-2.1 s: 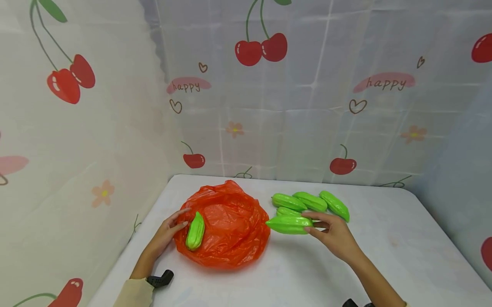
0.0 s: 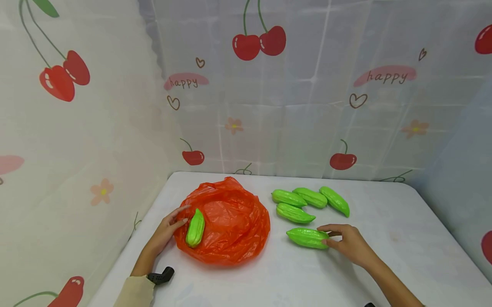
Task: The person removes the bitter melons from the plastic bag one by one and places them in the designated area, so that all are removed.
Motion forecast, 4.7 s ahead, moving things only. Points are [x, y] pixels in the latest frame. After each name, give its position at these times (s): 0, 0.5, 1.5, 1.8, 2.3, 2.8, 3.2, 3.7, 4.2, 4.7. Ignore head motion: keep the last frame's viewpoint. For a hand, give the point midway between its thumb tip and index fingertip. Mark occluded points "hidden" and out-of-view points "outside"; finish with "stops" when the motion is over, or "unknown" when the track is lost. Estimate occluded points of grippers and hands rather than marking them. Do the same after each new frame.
right hand: [321, 236] [317, 231] [268, 229] [253, 232] [233, 227] [219, 226] [211, 226] [205, 226] [201, 228] [197, 229]

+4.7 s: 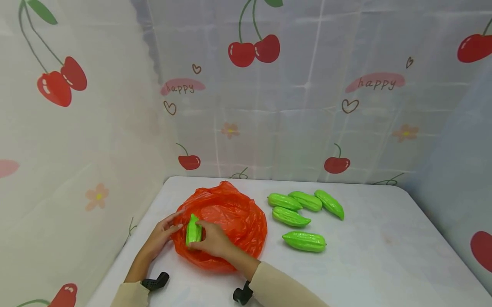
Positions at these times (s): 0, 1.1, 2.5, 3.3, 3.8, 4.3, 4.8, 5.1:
green bitter melon: [194, 231] [193, 229] [205, 226] [213, 224] [219, 223] [234, 220] [253, 217] [264, 214]
right hand: [193, 234] [195, 233] [211, 229] [219, 226] [227, 226] [242, 224] [261, 221] [273, 220]

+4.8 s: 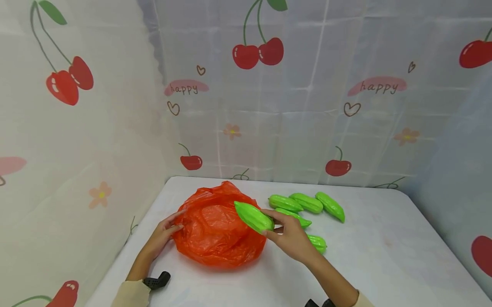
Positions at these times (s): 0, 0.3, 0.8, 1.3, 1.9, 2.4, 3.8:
green bitter melon: [254, 217] [266, 215] [280, 214] [295, 220] [316, 223] [331, 226] [339, 239]
right hand: [263, 222] [274, 221] [289, 220] [303, 225] [324, 227] [338, 231] [347, 244]

